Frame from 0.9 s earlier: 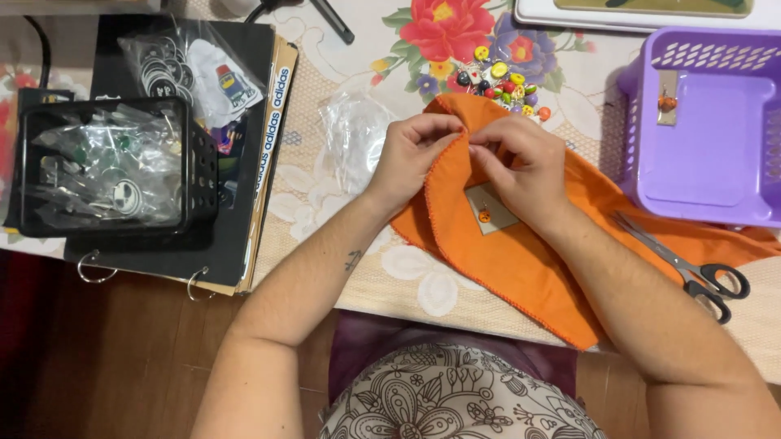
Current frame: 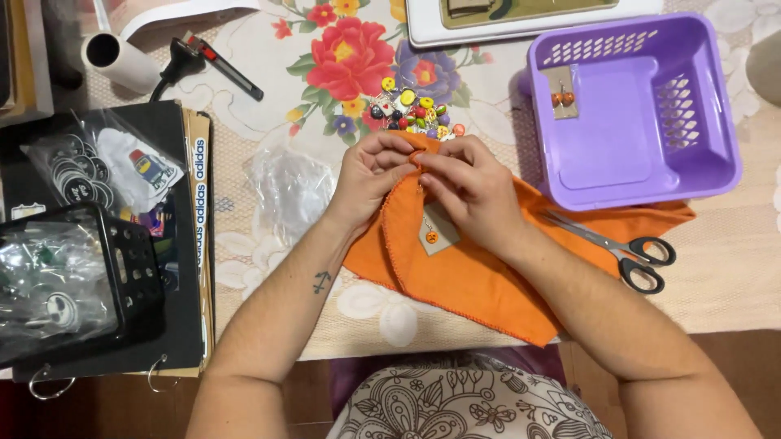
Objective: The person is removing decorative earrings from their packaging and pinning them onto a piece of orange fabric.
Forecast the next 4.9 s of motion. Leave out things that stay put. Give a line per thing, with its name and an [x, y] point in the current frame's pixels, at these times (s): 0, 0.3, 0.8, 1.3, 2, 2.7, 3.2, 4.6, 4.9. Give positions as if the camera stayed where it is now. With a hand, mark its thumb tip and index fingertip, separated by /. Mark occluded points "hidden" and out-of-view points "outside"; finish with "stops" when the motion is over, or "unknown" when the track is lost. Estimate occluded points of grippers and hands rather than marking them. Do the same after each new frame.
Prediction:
orange bead earring: hidden hidden [437, 166] hidden hidden hidden [439, 171] [459, 164] [452, 163]
left hand: [418, 163]/[410, 145] [428, 170]/[422, 132] [428, 172]/[420, 145] [420, 162]/[406, 136] [429, 166]/[425, 152] [429, 167]/[427, 153] [427, 165]/[418, 140] [412, 224]/[408, 203] [415, 223]/[409, 210]
right hand: [426, 172]/[418, 156] [433, 172]/[429, 156] [433, 171]/[444, 159] [440, 167]/[434, 164] [441, 171]/[439, 168] [443, 170]/[446, 167] [441, 169]/[450, 170] [466, 156]/[464, 156] [458, 155]/[457, 155]

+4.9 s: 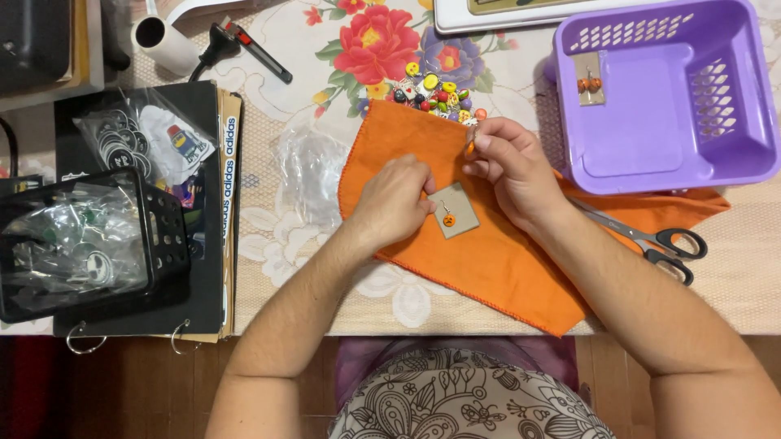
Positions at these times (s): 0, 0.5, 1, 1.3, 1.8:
cardboard card with one orange earring: [453, 210] [443, 148] [456, 161] stops
left hand: [431, 208]/[426, 195] [417, 163]/[419, 166] [436, 174]/[434, 184] [437, 176]/[436, 188] [440, 179]/[434, 191]
right hand: [476, 139]/[475, 140] [469, 158]/[478, 153] [468, 161]/[478, 157] [471, 160]/[480, 158] [472, 159]/[477, 163]

